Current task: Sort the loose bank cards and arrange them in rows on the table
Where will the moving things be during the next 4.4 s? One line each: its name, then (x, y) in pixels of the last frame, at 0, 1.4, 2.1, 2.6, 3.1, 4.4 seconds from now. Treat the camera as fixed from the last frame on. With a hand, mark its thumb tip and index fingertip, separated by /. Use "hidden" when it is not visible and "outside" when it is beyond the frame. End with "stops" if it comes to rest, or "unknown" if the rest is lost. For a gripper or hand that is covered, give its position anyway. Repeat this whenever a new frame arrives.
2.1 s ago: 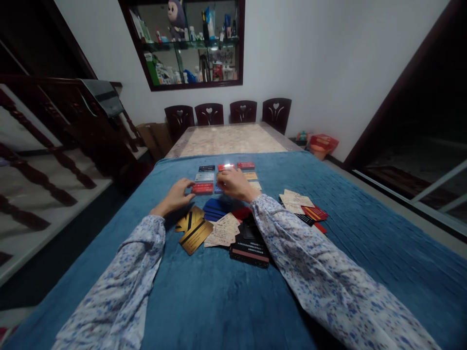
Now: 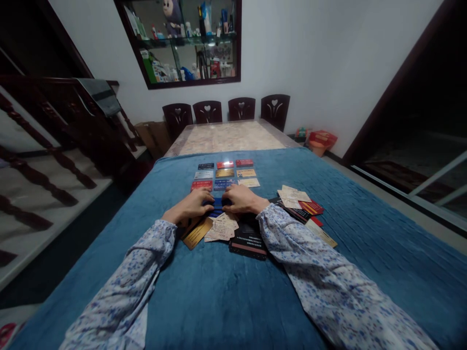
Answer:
blue bank card: (217, 202) (217, 193) (217, 190) (218, 190) (219, 187) (223, 181)
left hand: (213, 207)/(215, 209) (207, 193)/(212, 193) (207, 198)/(212, 191) (207, 196)/(211, 187) (208, 198)/(211, 181) (214, 191)/(216, 183)
right hand: (223, 209)/(224, 203) (227, 189)/(224, 191) (229, 195)/(221, 186) (229, 197)/(223, 184) (231, 194)/(225, 181) (232, 189)/(232, 180)

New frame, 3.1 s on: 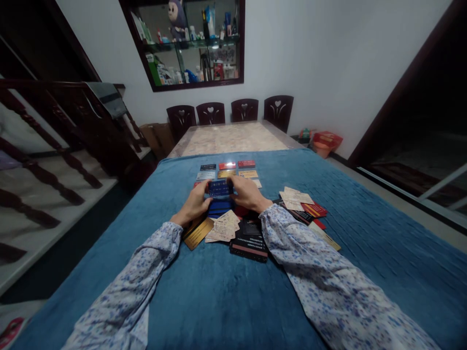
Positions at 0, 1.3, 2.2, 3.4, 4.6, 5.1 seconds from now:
left hand: (209, 198)/(213, 182) (215, 192)/(218, 184) (216, 192)/(218, 187) (216, 192)/(221, 184) (216, 193)/(221, 185) (218, 195)/(223, 189)
right hand: (232, 195)/(226, 182) (234, 190)/(234, 181) (234, 191)/(234, 184) (235, 191)/(233, 185) (234, 189)/(231, 182) (238, 193)/(235, 188)

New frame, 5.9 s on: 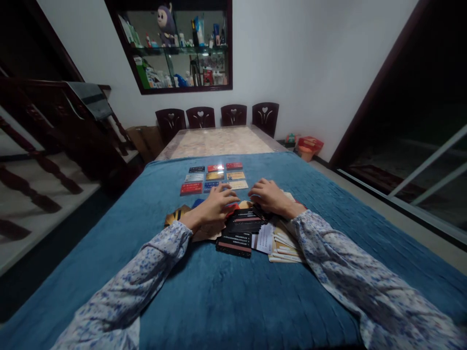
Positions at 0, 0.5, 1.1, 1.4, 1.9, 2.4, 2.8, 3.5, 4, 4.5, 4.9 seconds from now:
black bank card: (247, 205) (257, 204) (251, 206) (247, 205) (242, 203) (239, 201) (238, 196) (237, 193) (237, 192) (238, 190) (240, 190)
left hand: (234, 208)/(241, 203) (253, 216)/(261, 207) (247, 212)/(248, 207) (241, 208)/(247, 202) (238, 208)/(238, 210) (234, 203)/(236, 207) (230, 200)/(236, 200) (225, 193)/(231, 191) (225, 192)/(230, 189) (226, 193)/(231, 186) (226, 198)/(233, 184)
right hand: (251, 197)/(248, 198) (265, 204)/(258, 202) (256, 206)/(251, 202) (251, 205)/(247, 201) (242, 204)/(241, 202) (246, 198)/(242, 200) (246, 194)/(243, 192) (248, 198)/(243, 187) (248, 197)/(242, 185) (247, 197)/(243, 183) (250, 197)/(246, 183)

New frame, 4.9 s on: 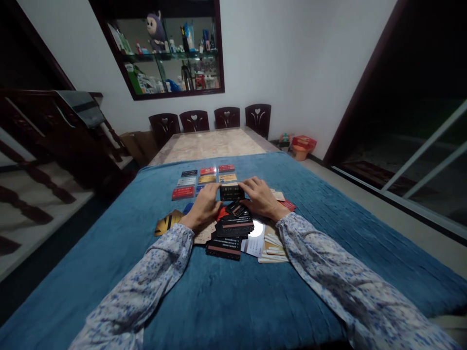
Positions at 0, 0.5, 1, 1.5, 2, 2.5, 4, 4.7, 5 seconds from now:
black bank card: (231, 193) (231, 194) (221, 189) (201, 181) (192, 175) stops
left hand: (218, 202)/(224, 187) (218, 203)/(222, 190) (209, 199)/(214, 186) (191, 191)/(196, 181) (183, 186)/(187, 178) (181, 181)/(185, 175) (181, 181)/(185, 177) (180, 180)/(183, 178) (179, 174)/(180, 176)
right hand: (241, 200)/(237, 186) (242, 201)/(238, 186) (231, 197)/(229, 185) (212, 188)/(211, 179) (201, 183)/(202, 176) (197, 178)/(199, 173) (196, 179)/(199, 174) (198, 173)/(197, 172) (200, 171)/(201, 171)

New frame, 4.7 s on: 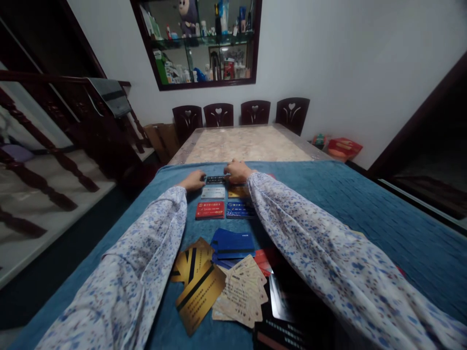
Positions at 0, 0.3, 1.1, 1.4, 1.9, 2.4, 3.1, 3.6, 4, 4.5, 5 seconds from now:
black bank card: (294, 250) (294, 250) (294, 250) (294, 250) (294, 250) (294, 250) (295, 246) (293, 249) (292, 248) (284, 234) (276, 227)
left hand: (204, 184)/(207, 181) (203, 177)/(204, 179) (215, 192)/(217, 197) (226, 203)/(229, 208) (246, 220)/(253, 224) (267, 234)/(269, 242) (288, 254)/(279, 251) (283, 252)/(276, 257) (274, 242)/(270, 256) (264, 231)/(271, 234) (254, 225)/(264, 220)
right hand: (226, 179)/(224, 176) (230, 176)/(230, 176) (251, 189)/(253, 190) (265, 196)/(267, 200) (284, 214)/(285, 217) (297, 229)/(293, 232) (295, 243)/(284, 236) (295, 244)/(285, 236) (294, 235)/(283, 233) (296, 225)/(284, 221) (289, 219)/(277, 207)

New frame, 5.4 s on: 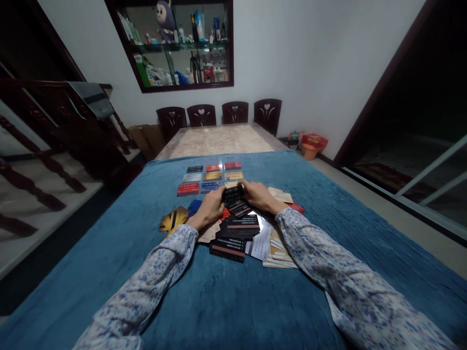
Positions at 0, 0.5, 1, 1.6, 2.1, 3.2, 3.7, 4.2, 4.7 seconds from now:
black bank card: (233, 194) (233, 193) (231, 191) (231, 191) (225, 192) (198, 183) (193, 177) (193, 172) (195, 170)
left hand: (220, 203)/(228, 191) (220, 203)/(226, 187) (220, 202)/(226, 187) (220, 201)/(223, 188) (214, 201)/(218, 188) (187, 191)/(192, 184) (183, 185)/(187, 178) (185, 179)/(189, 172) (187, 176)/(190, 171)
right hand: (246, 196)/(237, 185) (246, 197)/(236, 184) (244, 196)/(237, 184) (241, 198)/(237, 188) (236, 198)/(233, 190) (209, 189)/(206, 182) (201, 182)/(202, 178) (202, 176)/(203, 172) (202, 174)/(203, 170)

